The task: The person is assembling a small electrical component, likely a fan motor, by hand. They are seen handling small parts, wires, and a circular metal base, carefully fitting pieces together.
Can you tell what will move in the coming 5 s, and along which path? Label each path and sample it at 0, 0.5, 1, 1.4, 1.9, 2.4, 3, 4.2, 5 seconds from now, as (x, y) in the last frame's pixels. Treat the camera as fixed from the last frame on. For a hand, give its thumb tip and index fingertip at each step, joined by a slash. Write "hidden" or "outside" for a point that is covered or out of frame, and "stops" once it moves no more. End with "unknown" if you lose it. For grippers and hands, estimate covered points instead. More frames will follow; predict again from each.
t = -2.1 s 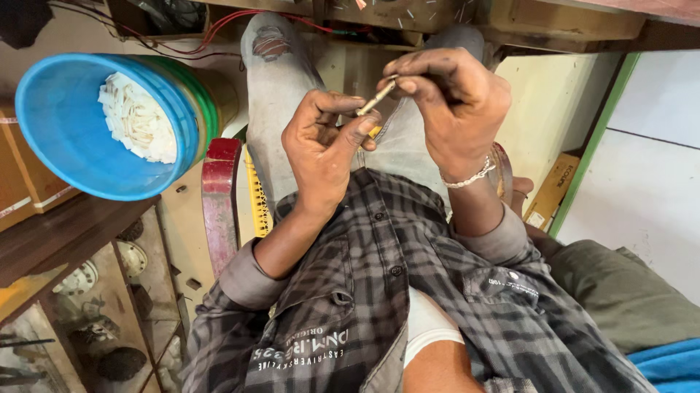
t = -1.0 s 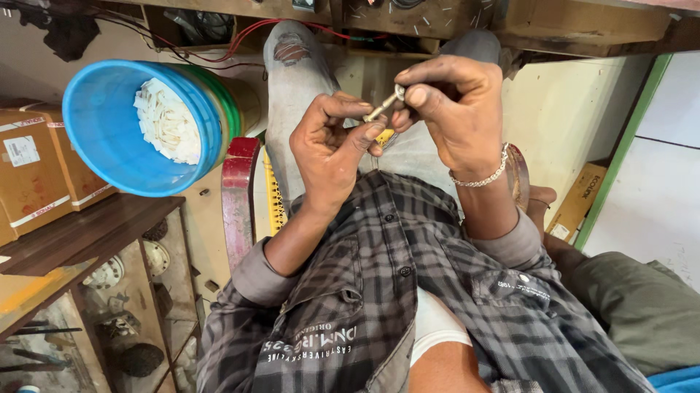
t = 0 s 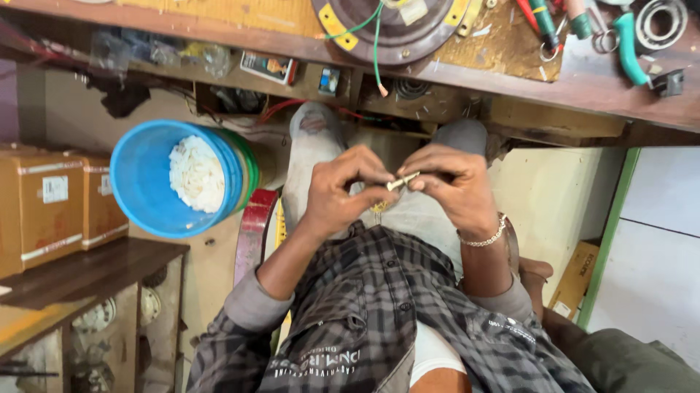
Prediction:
brass-coloured metal bolt: (402, 180) (400, 170) (389, 166) (381, 170) (386, 176) (387, 172) (393, 171) (382, 169) (379, 167)
small metal washer: hidden hidden hidden (386, 169) (394, 174) (396, 170) (403, 169) (387, 168) (382, 166)
left hand: (393, 196)/(384, 180) (393, 185)/(384, 167) (384, 176)/(374, 159) (386, 181)/(374, 149) (400, 182)/(389, 159) (398, 175)/(390, 156) (397, 177)/(392, 153) (379, 175)/(374, 155) (375, 175)/(374, 157)
right hand: (407, 183)/(405, 173) (413, 171)/(409, 164) (401, 172)/(409, 167) (390, 168)/(396, 160) (399, 171)/(408, 173) (402, 163)/(406, 168) (415, 160)/(411, 167) (381, 172)/(392, 159) (384, 164)/(391, 159)

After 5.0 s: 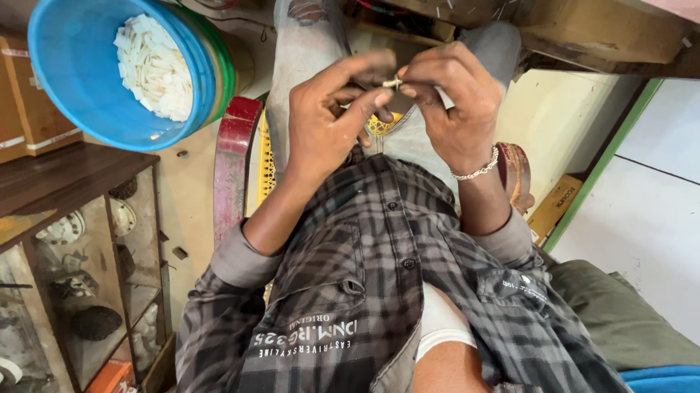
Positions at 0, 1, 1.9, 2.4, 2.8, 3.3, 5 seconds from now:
brass-coloured metal bolt: (393, 83) (392, 101) hidden hidden hidden hidden hidden
left hand: (385, 94)/(386, 68) (381, 109)/(380, 89) outside unknown
right hand: (399, 79)/(411, 73) (400, 105)/(411, 101) outside outside outside outside unknown

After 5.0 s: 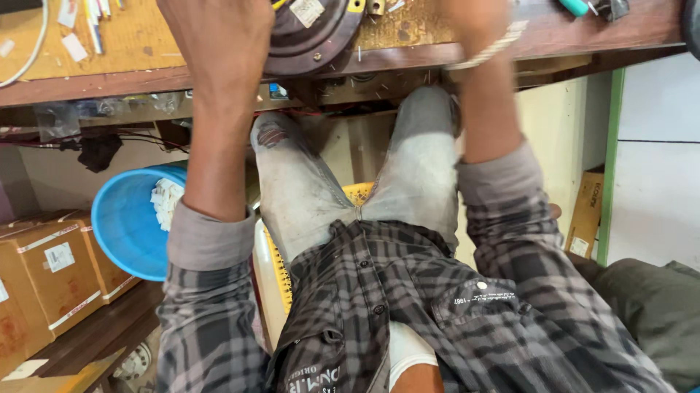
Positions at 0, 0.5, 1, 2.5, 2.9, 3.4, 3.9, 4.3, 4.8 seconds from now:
brass-coloured metal bolt: hidden hidden hidden outside (78, 38) (65, 63) (86, 65) (107, 55) (139, 34)
small metal washer: hidden hidden hidden hidden (70, 53) (57, 75) hidden hidden hidden

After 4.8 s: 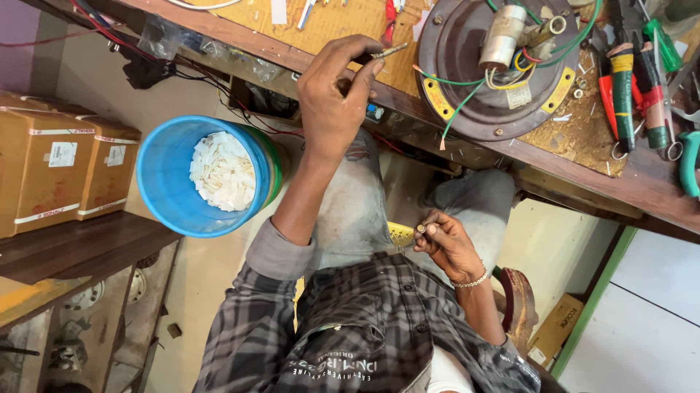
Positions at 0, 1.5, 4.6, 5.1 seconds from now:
brass-coloured metal bolt: (389, 51) (505, 23) hidden hidden
left hand: (376, 59)/(375, 42) (482, 36)/(484, 15) (487, 14)/(457, 40) (477, 14)/(451, 25)
right hand: (430, 226)/(425, 229) (605, 183)/(574, 167) unknown

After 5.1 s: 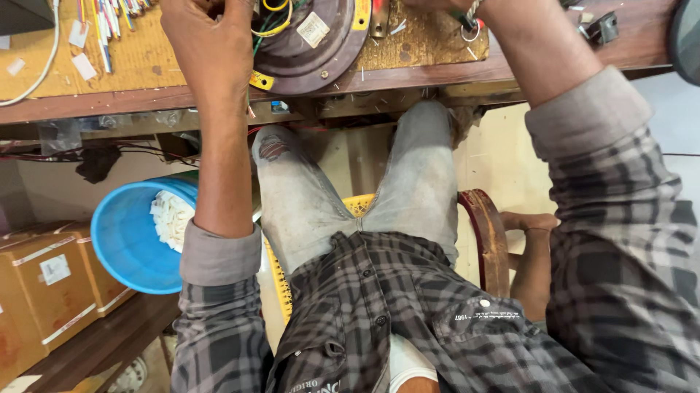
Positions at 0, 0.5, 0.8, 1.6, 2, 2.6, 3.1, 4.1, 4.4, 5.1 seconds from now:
brass-coloured metal bolt: hidden hidden hidden outside outside outside outside (217, 33) (257, 88) (341, 202)
left hand: outside/(226, 5) outside outside outside outside outside outside (203, 30)/(182, 19) (197, 36)/(180, 26) (335, 209)/(330, 195)

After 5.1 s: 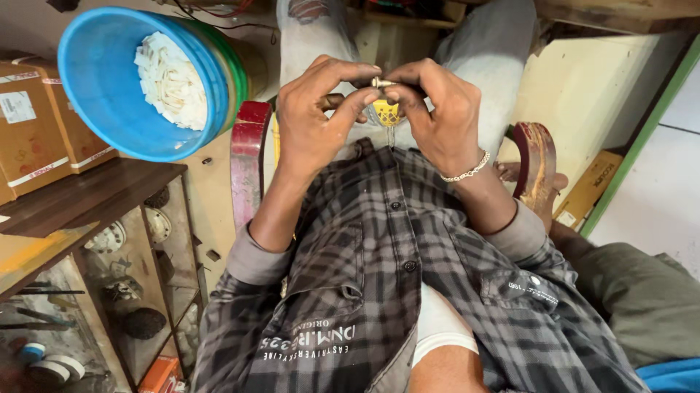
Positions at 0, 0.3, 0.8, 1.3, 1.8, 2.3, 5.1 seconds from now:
brass-coloured metal bolt: (385, 83) (394, 97) (389, 86) (397, 71) (397, 67) (391, 92) hidden
small metal washer: (377, 83) (390, 97) (389, 82) (388, 66) (392, 65) (391, 92) hidden
left hand: (375, 90)/(373, 68) (389, 102)/(381, 85) (376, 77)/(389, 52) (378, 70)/(387, 58) (373, 75)/(388, 59) (393, 100)/(406, 83) outside
right hand: (385, 83)/(396, 74) (400, 96)/(402, 98) (413, 77)/(393, 112) (426, 59)/(396, 97) (419, 57)/(406, 104) (411, 81)/(394, 104) outside

